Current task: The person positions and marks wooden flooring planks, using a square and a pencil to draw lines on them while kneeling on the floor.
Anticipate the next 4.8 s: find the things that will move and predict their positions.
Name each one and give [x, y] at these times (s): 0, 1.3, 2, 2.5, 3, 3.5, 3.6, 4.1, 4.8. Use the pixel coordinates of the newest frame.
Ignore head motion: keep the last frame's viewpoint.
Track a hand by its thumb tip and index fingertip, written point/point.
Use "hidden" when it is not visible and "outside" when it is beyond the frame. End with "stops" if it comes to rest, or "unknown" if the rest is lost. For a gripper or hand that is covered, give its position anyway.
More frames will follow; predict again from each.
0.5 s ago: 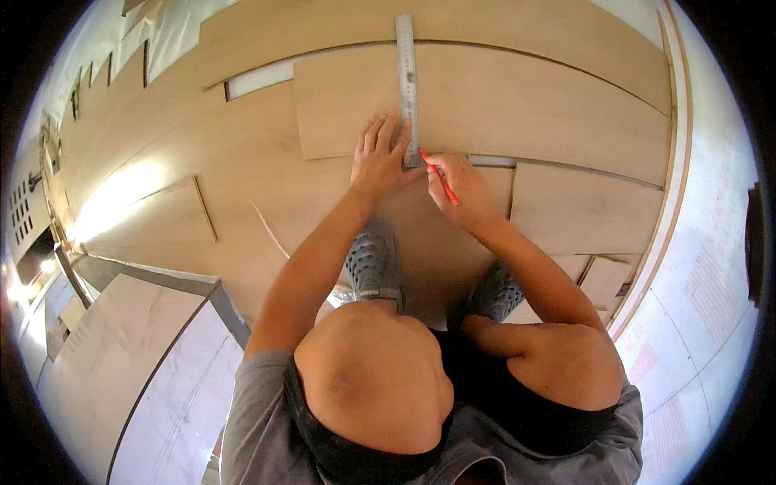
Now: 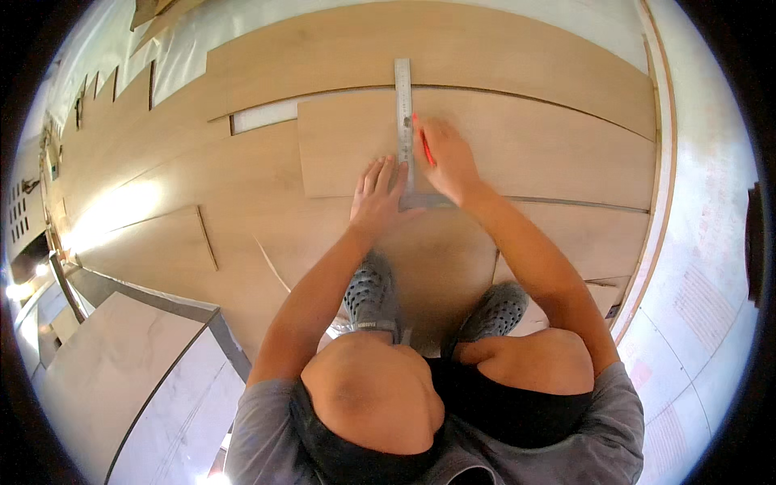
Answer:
metal try square: [405, 139] [261, 235] stops
red pencil: [426, 144] [521, 209] [450, 159] [507, 245] [506, 218] [553, 222] [553, 222] [471, 155] [438, 139]
long wooden flooring plank: [491, 145] [491, 145] [491, 145] [491, 145] [573, 164] [506, 151] [490, 141] [359, 76] [403, 42]
short wooden flooring plank: [572, 240] [582, 244] [493, 196] [430, 153] [432, 143] [430, 145] [411, 140] [287, 85] [339, 55]
left hand: [419, 210]/[404, 164] [317, 247]/[302, 231] [414, 191]/[404, 184] [333, 165]/[297, 153] [322, 149]/[307, 158] [320, 146]/[310, 161] [308, 146]/[300, 162] [212, 92]/[217, 115] [302, 29]/[291, 29]
right hand: [418, 140]/[420, 126] [501, 211]/[510, 193] [437, 151]/[438, 129] [507, 217]/[495, 218] [510, 184]/[501, 188] [558, 191]/[556, 194] [553, 193]/[551, 194] [458, 120]/[454, 122] [435, 96]/[429, 113]

